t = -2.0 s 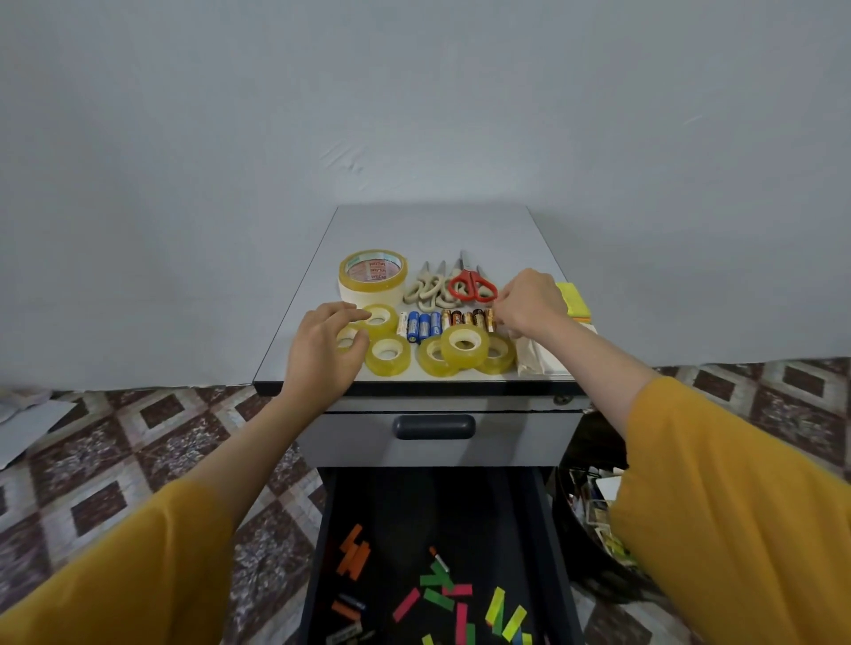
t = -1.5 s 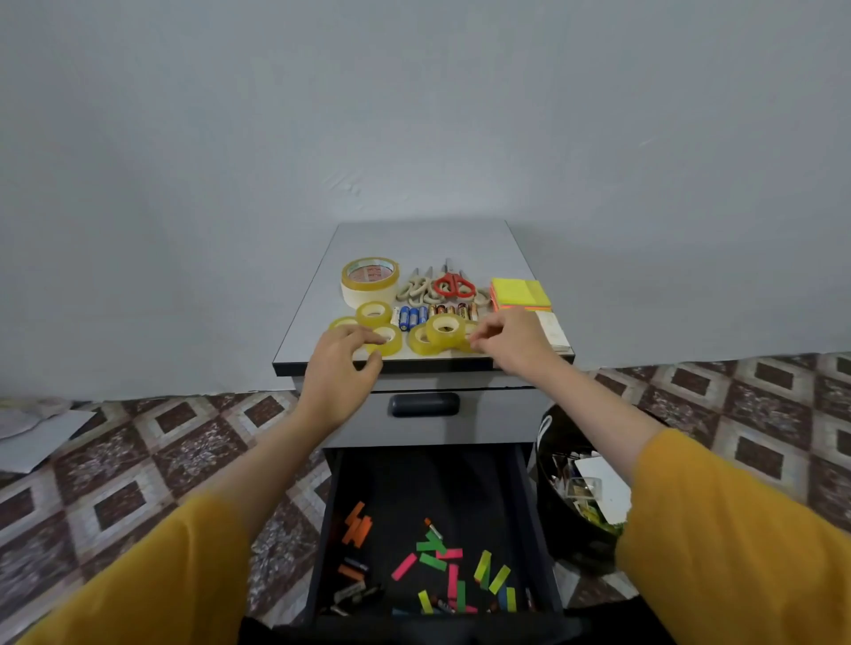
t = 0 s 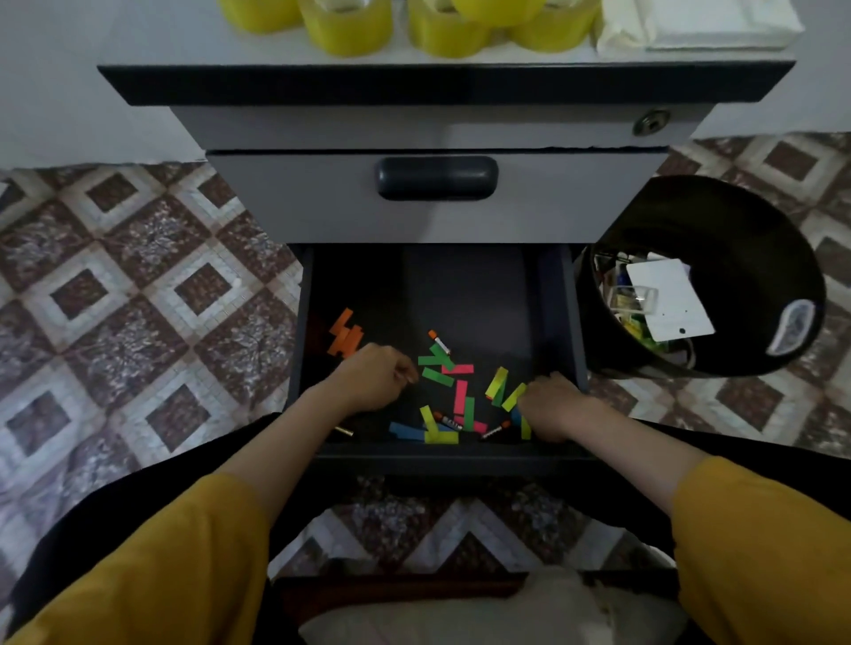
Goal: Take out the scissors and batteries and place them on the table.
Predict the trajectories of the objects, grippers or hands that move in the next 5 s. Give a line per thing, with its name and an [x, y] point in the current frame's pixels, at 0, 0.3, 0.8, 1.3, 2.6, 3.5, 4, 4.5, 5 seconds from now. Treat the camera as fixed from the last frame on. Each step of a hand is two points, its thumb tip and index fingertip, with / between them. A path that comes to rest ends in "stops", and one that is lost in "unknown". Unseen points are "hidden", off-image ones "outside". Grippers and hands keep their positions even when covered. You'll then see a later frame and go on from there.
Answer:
white AA battery: [339, 407] [339, 407] hidden hidden [527, 38] outside outside outside outside
red-brown battery: hidden hidden [491, 391] [488, 390] [648, 54] outside outside outside outside
left hand: [405, 371]/[419, 373] [361, 361]/[380, 366] [351, 395]/[350, 387] [358, 416]/[353, 406] outside outside outside outside outside
right hand: [530, 414]/[524, 407] [529, 408]/[524, 401] [502, 393]/[492, 393] [500, 394]/[488, 394] [640, 41]/outside outside outside outside outside

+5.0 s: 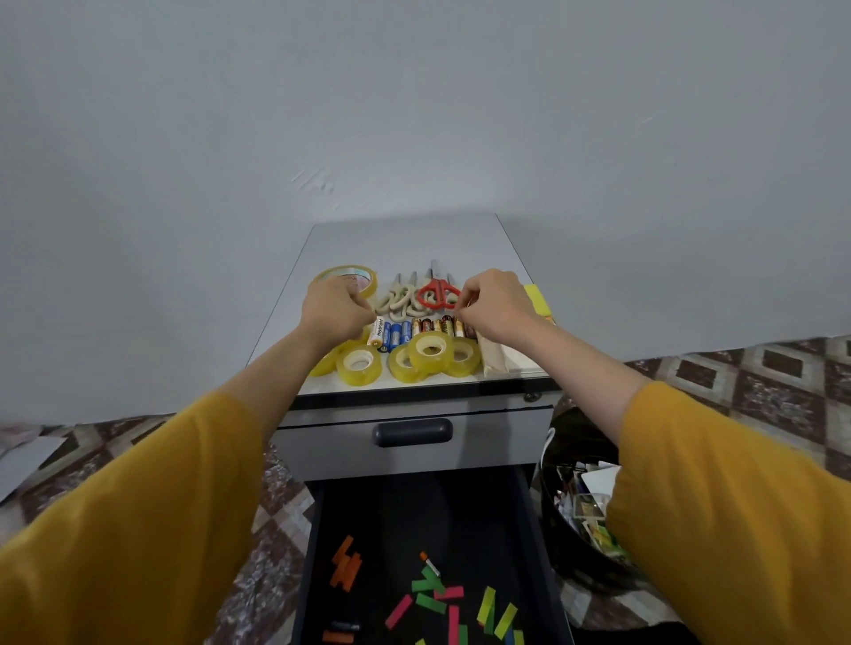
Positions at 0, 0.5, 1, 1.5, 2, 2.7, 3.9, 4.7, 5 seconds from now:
blue battery: [344, 625] [344, 625] [344, 625] [344, 625] [331, 595] [313, 553] [355, 562] [381, 336] [386, 300]
slim metallic battery: outside outside outside outside outside outside [403, 552] [456, 328] [424, 293]
left hand: [363, 317]/[365, 322] [387, 490]/[386, 493] [370, 567]/[374, 572] [346, 605]/[356, 594] [349, 640]/[349, 635] [315, 554]/[306, 549] [361, 551]/[356, 554] [383, 327]/[375, 320] [387, 306]/[384, 298]
right hand: [469, 311]/[455, 315] [432, 479]/[428, 487] [441, 566]/[437, 570] [459, 604]/[453, 606] [460, 616]/[449, 620] outside [402, 563]/[402, 557] [451, 336]/[453, 314] [417, 310]/[423, 293]

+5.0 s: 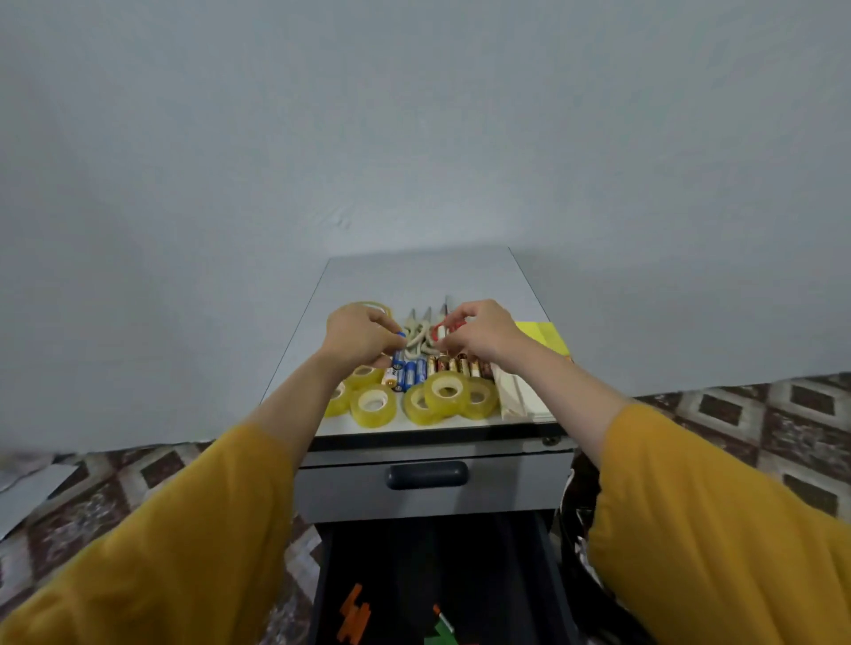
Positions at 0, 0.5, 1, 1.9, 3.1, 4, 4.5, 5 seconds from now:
blue battery: [402, 339] [407, 370] [415, 366] stops
slim metallic battery: [440, 331] [421, 347] [425, 362] hidden hidden hidden hidden hidden
black and gold battery: hidden hidden hidden hidden hidden outside outside [430, 622]
dark battery with orange tip: outside outside outside outside outside outside outside [478, 615]
left hand: [402, 345]/[399, 337] [414, 351]/[412, 348] [402, 362]/[405, 362] [413, 521]/[416, 525] outside outside outside [431, 619]/[428, 612]
right hand: [433, 350]/[439, 332] [413, 357]/[415, 345] [439, 353]/[434, 351] [440, 511]/[427, 523] outside outside outside [477, 612]/[469, 598]

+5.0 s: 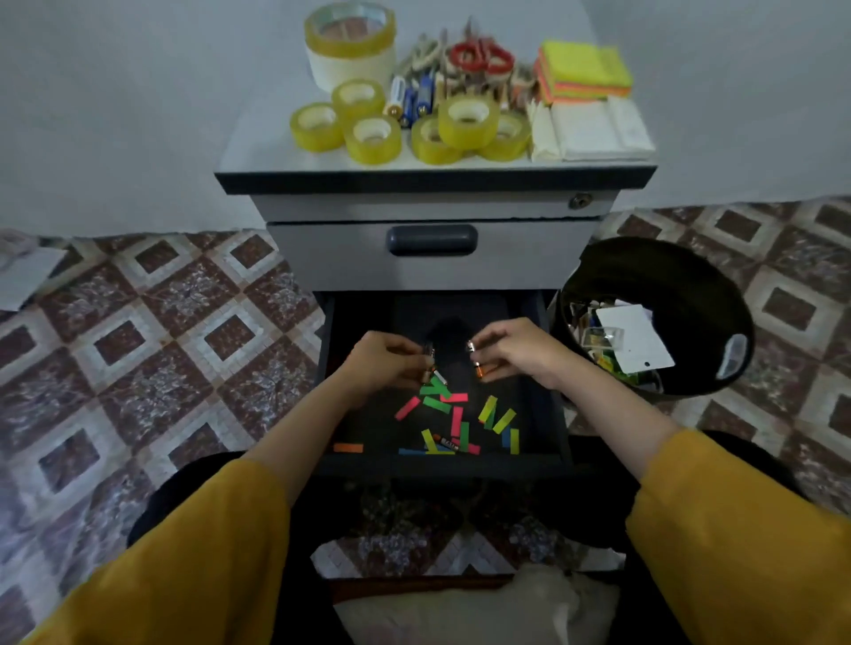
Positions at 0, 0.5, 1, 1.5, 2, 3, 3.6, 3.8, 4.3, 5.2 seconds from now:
black and gold battery: [429, 362] [478, 176] [452, 39] hidden hidden hidden hidden hidden hidden hidden
dark battery with orange tip: [475, 360] [531, 183] [516, 51] hidden hidden hidden hidden hidden hidden hidden
black battery with orange tip: [445, 442] [445, 442] [445, 442] [445, 442] [445, 442] [445, 442] [445, 442] [445, 442] [443, 443] [468, 424]
left hand: [430, 361]/[428, 357] [486, 170]/[483, 145] [463, 31]/[450, 20] [467, 70]/[458, 64] [451, 79]/[454, 78] [403, 330]/[406, 339] [411, 380]/[414, 381] [422, 369]/[431, 357] [432, 376]/[450, 369] [424, 390]/[422, 387]
right hand: [473, 359]/[467, 348] [523, 180]/[528, 161] [502, 45]/[519, 30] [470, 74]/[472, 70] [497, 86]/[490, 90] [474, 324]/[472, 333] [456, 399]/[449, 402] [457, 426]/[444, 428] [441, 436]/[445, 436] [451, 434]/[460, 438]

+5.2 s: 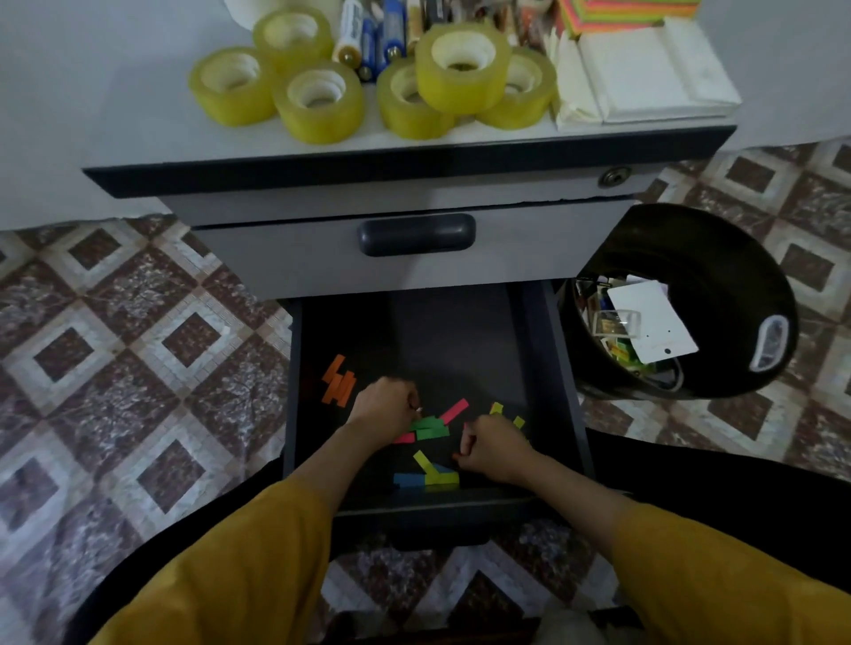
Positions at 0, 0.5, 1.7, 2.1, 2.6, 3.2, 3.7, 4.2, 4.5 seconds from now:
white battery with orange tip: hidden [421, 410] outside outside [375, 32] [376, 42] stops
black battery with orange tip: [474, 456] [498, 449] outside outside [411, 7] hidden hidden hidden hidden
left hand: [419, 405]/[416, 400] [429, 396]/[430, 391] outside outside [360, 2]/outside outside [383, 357]/[390, 363] [369, 375]/[377, 373] [361, 407]/[348, 368]
right hand: [454, 455]/[464, 459] [483, 425]/[485, 421] outside outside outside outside [457, 370]/[451, 373] [451, 374]/[445, 377] [444, 376]/[440, 380]

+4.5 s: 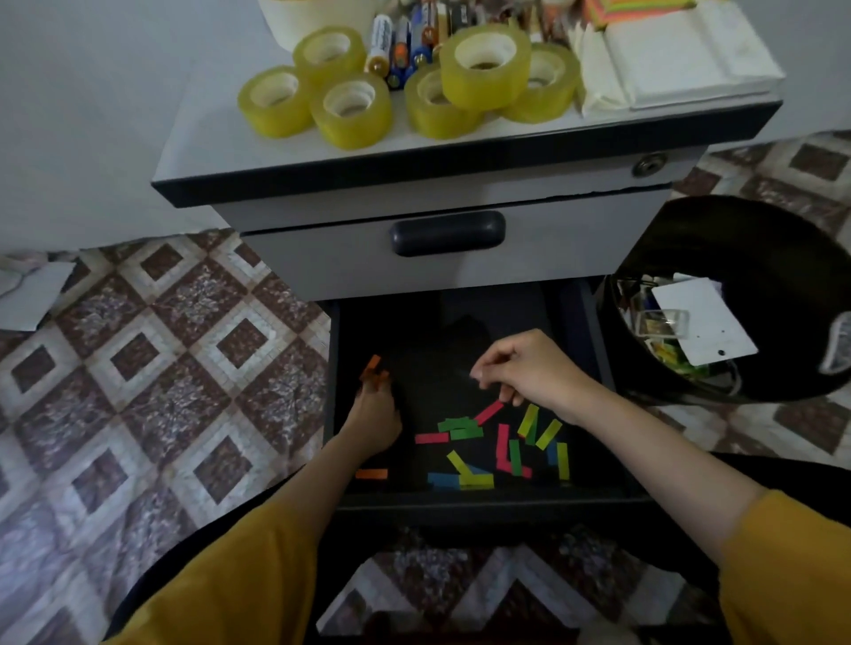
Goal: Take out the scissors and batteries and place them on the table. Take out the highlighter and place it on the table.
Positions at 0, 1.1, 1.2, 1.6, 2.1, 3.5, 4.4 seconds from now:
orange sticky tab strip: [371, 366] [430, 398] [433, 400] [432, 401] [473, 395] [450, 403] [452, 384]
left hand: [394, 406]/[382, 367] [427, 397]/[417, 381] [430, 401]/[424, 388] [424, 398]/[427, 397] [468, 400]/[473, 396] [438, 390]/[437, 384] [444, 363]/[442, 357]
right hand: [475, 373]/[470, 377] [499, 373]/[490, 376] [496, 374]/[489, 377] [496, 377]/[488, 379] [468, 388]/[467, 385] [455, 405]/[451, 397] [446, 386]/[438, 379]

